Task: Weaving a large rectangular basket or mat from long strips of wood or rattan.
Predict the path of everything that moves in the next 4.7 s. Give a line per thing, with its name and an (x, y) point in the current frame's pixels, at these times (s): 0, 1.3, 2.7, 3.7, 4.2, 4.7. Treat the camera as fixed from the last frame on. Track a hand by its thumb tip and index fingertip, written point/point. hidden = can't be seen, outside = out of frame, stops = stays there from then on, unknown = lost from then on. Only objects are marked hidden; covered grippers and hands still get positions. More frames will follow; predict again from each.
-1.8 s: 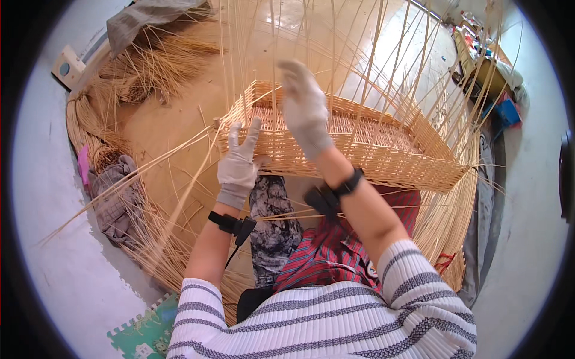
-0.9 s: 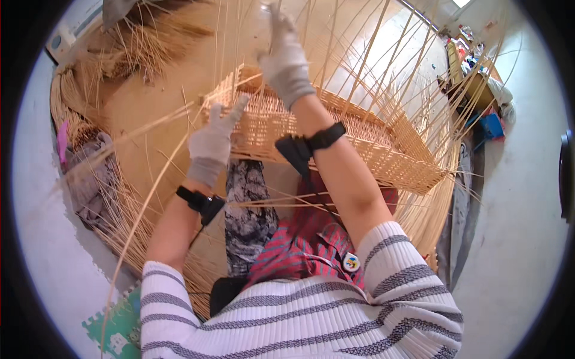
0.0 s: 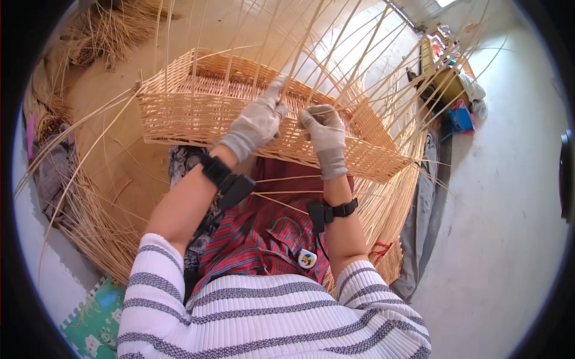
rectangular wicker basket: (279, 118) (273, 117) (253, 118) (262, 113) (275, 115) (277, 116)
left hand: (278, 108)/(282, 80) (206, 111)/(205, 110) (136, 120)/(133, 114) (170, 89)/(167, 82) (190, 101)/(191, 83) (209, 98)/(216, 92)
right hand: (305, 112)/(308, 111) (234, 100)/(251, 100) (174, 154)/(167, 142) (197, 37)/(206, 0) (247, 100)/(253, 96) (215, 60)/(205, 57)

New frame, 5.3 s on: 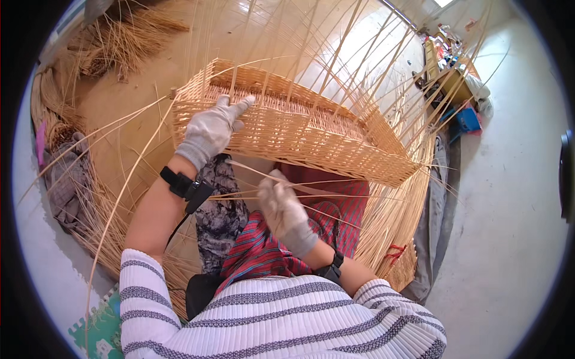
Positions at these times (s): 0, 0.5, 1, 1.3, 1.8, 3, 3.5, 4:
left hand: (230, 121)/(242, 104) (238, 92)/(231, 96) (192, 124)/(187, 105) (184, 121)/(176, 96) (183, 119)/(179, 95) (240, 82)/(214, 97) (255, 128)/(271, 102) (308, 119)/(311, 97)
right hand: (275, 186)/(268, 178) (253, 122)/(253, 107) (200, 69)/(226, 46) (209, 49)/(230, 51) (218, 53)/(220, 44) (289, 119)/(282, 115) (302, 65)/(309, 48) (326, 117)/(328, 116)

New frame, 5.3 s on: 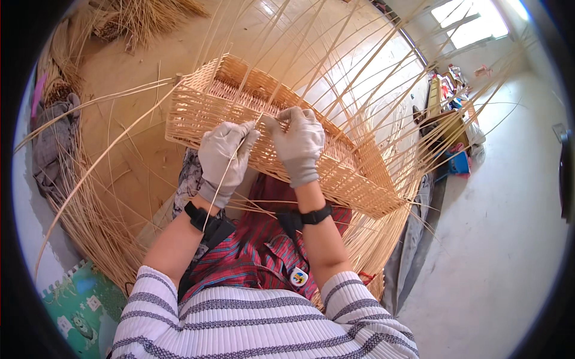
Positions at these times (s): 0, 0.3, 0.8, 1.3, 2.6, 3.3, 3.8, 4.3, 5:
rectangular wicker basket: (287, 139) (292, 139) (282, 133) (281, 127) (298, 143) (295, 141) (299, 143) (299, 142) (294, 142)
long rattan weaving strand: (85, 175) (85, 175) (85, 175) (85, 175) (85, 175) (85, 175) (108, 198) (283, 107) (314, 101)
left hand: (255, 132)/(251, 125) (276, 155)/(276, 150) (174, 101)/(173, 95) (177, 94)/(182, 83) (242, 114)/(240, 103) (248, 102)/(232, 107) (200, 109)/(195, 90) (205, 108)/(190, 86) (262, 140)/(285, 111)
right hand: (272, 119)/(285, 119) (286, 123)/(286, 120) (289, 134)/(286, 124) (141, 150)/(143, 135) (283, 113)/(294, 108) (311, 127)/(298, 119) (165, 158)/(142, 139) (283, 103)/(288, 98) (321, 98)/(332, 78)

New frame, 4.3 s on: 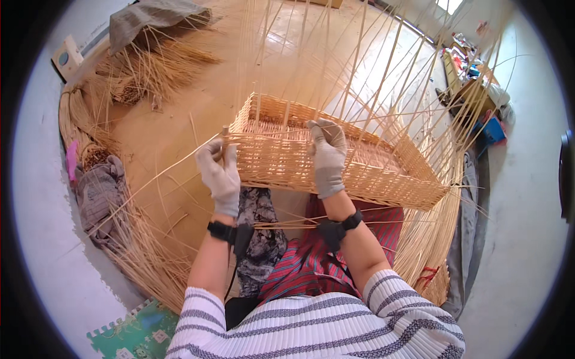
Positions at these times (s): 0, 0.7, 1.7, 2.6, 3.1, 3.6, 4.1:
blue and white tape measure: (361, 280) (361, 280) (361, 280) hidden hidden (322, 226) (313, 221)
small bunch of spare rattan strips: (287, 224) (287, 224) (336, 227) hidden hidden hidden hidden
long rattan weaving strand: (314, 130) (339, 117) hidden hidden hidden hidden hidden
left hand: (247, 147)/(229, 131) (305, 163)/(317, 133) (312, 216)/(322, 183) (145, 256)/(143, 259) (315, 228)/(315, 225) (314, 119)/(311, 111) (316, 135)/(328, 111)
right hand: (313, 126)/(317, 121) (344, 113)/(347, 92) (366, 165)/(345, 166) (349, 287)/(351, 275) (306, 243)/(316, 213) (320, 201)/(312, 216) (313, 198)/(303, 209)

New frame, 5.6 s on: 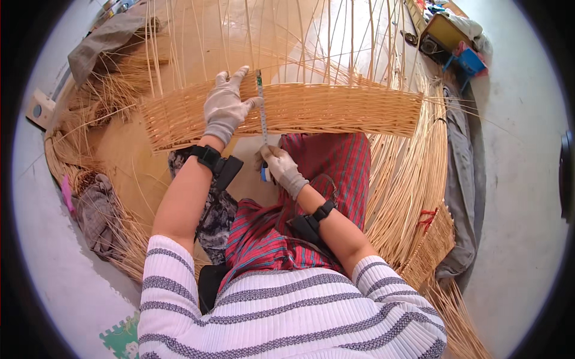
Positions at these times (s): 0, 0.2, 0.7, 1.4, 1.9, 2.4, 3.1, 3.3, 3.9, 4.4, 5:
rectangular wicker basket: (283, 108) (285, 108) (283, 108) (285, 109) (279, 110) (270, 106) (260, 105) (261, 106) (249, 105) (255, 105) (267, 103)
blue and white tape measure: (266, 172) (266, 172) (266, 176) (327, 240) stops
long rattan weaving strand: (94, 122) (94, 122) (94, 122) (94, 122) (94, 122) (94, 122) (94, 122) (94, 122) (94, 122) (144, 94) (179, 77)
left hand: (260, 101)/(243, 68) (261, 102)/(243, 69) (259, 103)/(242, 70) (255, 71)/(250, 59) (245, 73)/(243, 54) (215, 67)/(221, 64) (206, 96)/(202, 95) (220, 93)/(218, 89) (152, 107)/(134, 101) (161, 108)/(158, 97) (162, 94)/(157, 91)
right hand: (262, 147)/(256, 158) (262, 146)/(255, 158) (263, 154)/(259, 162) (266, 69)/(271, 69) (254, 68)/(254, 52) (256, 71)/(258, 54) (218, 83)/(233, 79) (225, 80)/(231, 79) (199, 88)/(196, 76) (167, 94)/(160, 92) (213, 70)/(215, 69)

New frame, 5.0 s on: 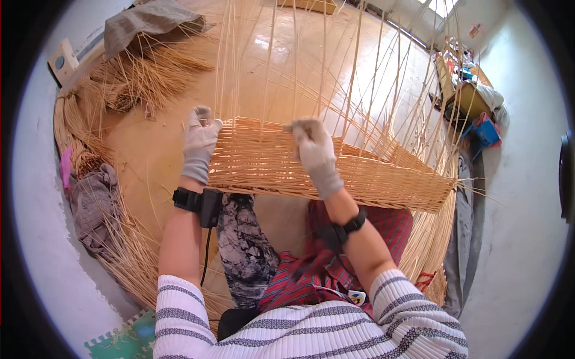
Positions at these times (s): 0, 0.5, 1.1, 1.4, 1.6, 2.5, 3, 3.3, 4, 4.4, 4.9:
rectangular wicker basket: (332, 166) (331, 170) (335, 170) (333, 173) (339, 170) (361, 188) (361, 188) (361, 188) (349, 180) (343, 164) (347, 172)
blue and white tape measure: (357, 297) (357, 297) (357, 297) (357, 297) (357, 297) (378, 266) (343, 256) (344, 251) (335, 240) (356, 273) (366, 299)
long rattan weaving strand: (283, 127) (276, 104) (235, 175) (263, 126) (262, 119) hidden hidden hidden hidden hidden hidden
left hand: (218, 117)/(213, 112) (266, 129)/(263, 126) (266, 120)/(266, 114) (265, 127)/(265, 127) (264, 126)/(265, 126) (350, 250)/(351, 248) (343, 240)/(334, 242) (349, 172)/(347, 161) (338, 170)/(356, 146) (291, 147)/(304, 123) (320, 178)/(334, 160)
right hand: (294, 117)/(294, 115) (285, 103)/(284, 85) (254, 197)/(249, 170) (286, 143)/(282, 123) (286, 146)/(280, 130) (377, 257)/(371, 247) (342, 257)/(338, 244) (345, 234)/(334, 240) (335, 222)/(326, 227) (358, 255)/(346, 262) (363, 288)/(357, 289)

